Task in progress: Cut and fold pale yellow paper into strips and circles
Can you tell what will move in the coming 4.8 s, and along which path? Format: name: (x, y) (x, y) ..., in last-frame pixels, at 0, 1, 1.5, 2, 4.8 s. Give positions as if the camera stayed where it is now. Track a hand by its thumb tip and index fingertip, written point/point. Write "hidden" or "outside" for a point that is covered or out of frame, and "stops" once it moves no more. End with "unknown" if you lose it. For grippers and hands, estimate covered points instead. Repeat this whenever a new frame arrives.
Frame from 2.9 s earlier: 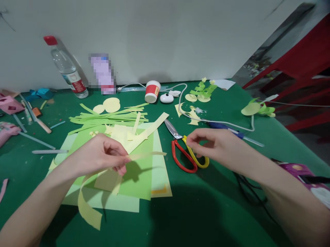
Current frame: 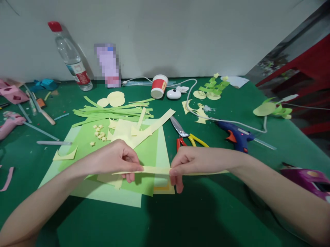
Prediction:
long pale yellow paper strip: (163, 171) (160, 157) (180, 168) (181, 160) (166, 147)
left hand: (145, 168)/(139, 178) (119, 133)/(137, 125) (160, 159)/(160, 162) (145, 147)/(148, 152) (152, 147)/(152, 143)
right hand: (168, 172)/(174, 190) (168, 156)/(172, 173) (166, 162)/(173, 175) (170, 154)/(182, 169) (172, 149)/(172, 157)

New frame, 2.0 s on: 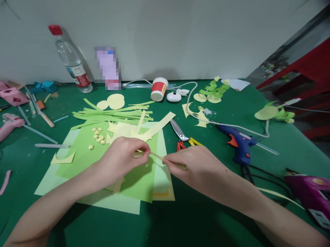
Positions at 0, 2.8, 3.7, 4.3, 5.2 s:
long pale yellow paper strip: (181, 167) (166, 153) (154, 151) (164, 168) (127, 148)
left hand: (144, 152)/(148, 157) (151, 153)/(151, 148) (137, 148)/(136, 157) (161, 167)/(160, 164) (144, 147)/(144, 152)
right hand: (170, 160)/(182, 176) (172, 155)/(172, 163) (175, 153)/(181, 160) (172, 166)/(173, 172) (217, 122)/(217, 126)

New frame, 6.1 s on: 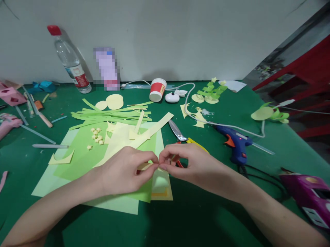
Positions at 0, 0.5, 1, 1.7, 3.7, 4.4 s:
long pale yellow paper strip: (150, 163) (140, 162) (163, 171) (156, 171) (122, 135) (158, 164)
left hand: (154, 166)/(154, 174) (156, 160)/(151, 173) (155, 171)/(150, 180) (152, 169)/(148, 181) (117, 140)/(119, 147) (157, 164)/(161, 168)
right hand: (160, 164)/(161, 170) (172, 157)/(173, 164) (164, 167)/(165, 175) (159, 168)/(159, 175) unknown

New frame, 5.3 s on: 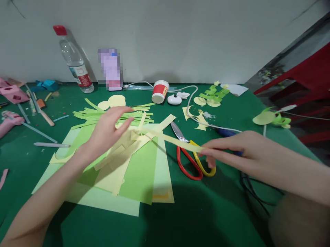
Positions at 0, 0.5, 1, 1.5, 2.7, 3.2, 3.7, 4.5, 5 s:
long pale yellow paper strip: (192, 148) (173, 144) (167, 148) (166, 150) (169, 159) (168, 168) (201, 130) (164, 160) (174, 145)
left hand: (133, 122)/(135, 115) (163, 160)/(167, 151) (164, 155)/(168, 150) (161, 153)/(160, 160) (165, 164)/(165, 160) (163, 166)/(166, 167) (146, 144)/(149, 144) (159, 166)/(161, 160) (130, 144)/(140, 140)
right hand: (197, 155)/(207, 171) (213, 116)/(206, 143) (164, 155)/(164, 151) (162, 148)/(166, 153) (174, 166)/(173, 162) (180, 167)/(175, 174) unknown

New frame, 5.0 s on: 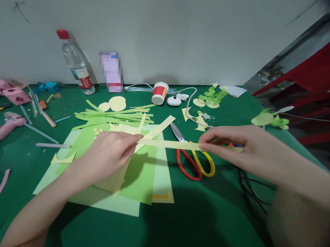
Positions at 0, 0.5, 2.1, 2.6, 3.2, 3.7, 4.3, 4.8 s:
long pale yellow paper strip: (173, 145) (164, 164) (226, 170) (244, 165) (227, 168) (255, 162) (161, 163) (161, 165)
left hand: (130, 144)/(140, 141) (168, 169)/(167, 168) (162, 163)/(165, 164) (150, 150)/(153, 153) (163, 163)/(164, 163) (138, 132)/(140, 135) (154, 161)/(158, 160) (154, 162)/(167, 154)
right hand: (200, 144)/(202, 151) (172, 162)/(170, 172) (168, 163)/(163, 167) (180, 154)/(176, 165) (169, 159)/(165, 165) (188, 149)/(182, 159) (162, 155)/(157, 158) (161, 161)/(155, 164)

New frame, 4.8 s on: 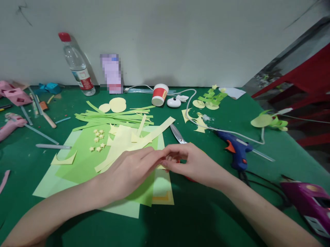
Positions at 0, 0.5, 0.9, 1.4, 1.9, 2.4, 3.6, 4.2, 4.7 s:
long pale yellow paper strip: (161, 167) (165, 158) (161, 157) (160, 165) (138, 143) (160, 173) (147, 153) (168, 173) (118, 135)
left hand: (154, 164)/(167, 155) (146, 151)/(149, 150) (154, 167)/(156, 157) (155, 163)/(150, 173) (139, 149)/(135, 158) (162, 177)/(152, 184) (142, 155)/(142, 163) (161, 177)/(156, 185) (113, 143)/(115, 146)
right hand: (161, 162)/(155, 166) (174, 160)/(176, 165) (175, 169)/(174, 175) (176, 169)/(180, 172) (219, 133)/(220, 141) (166, 174)/(165, 180) (202, 140)/(200, 140) (163, 173)/(162, 179) (214, 135)/(216, 140)

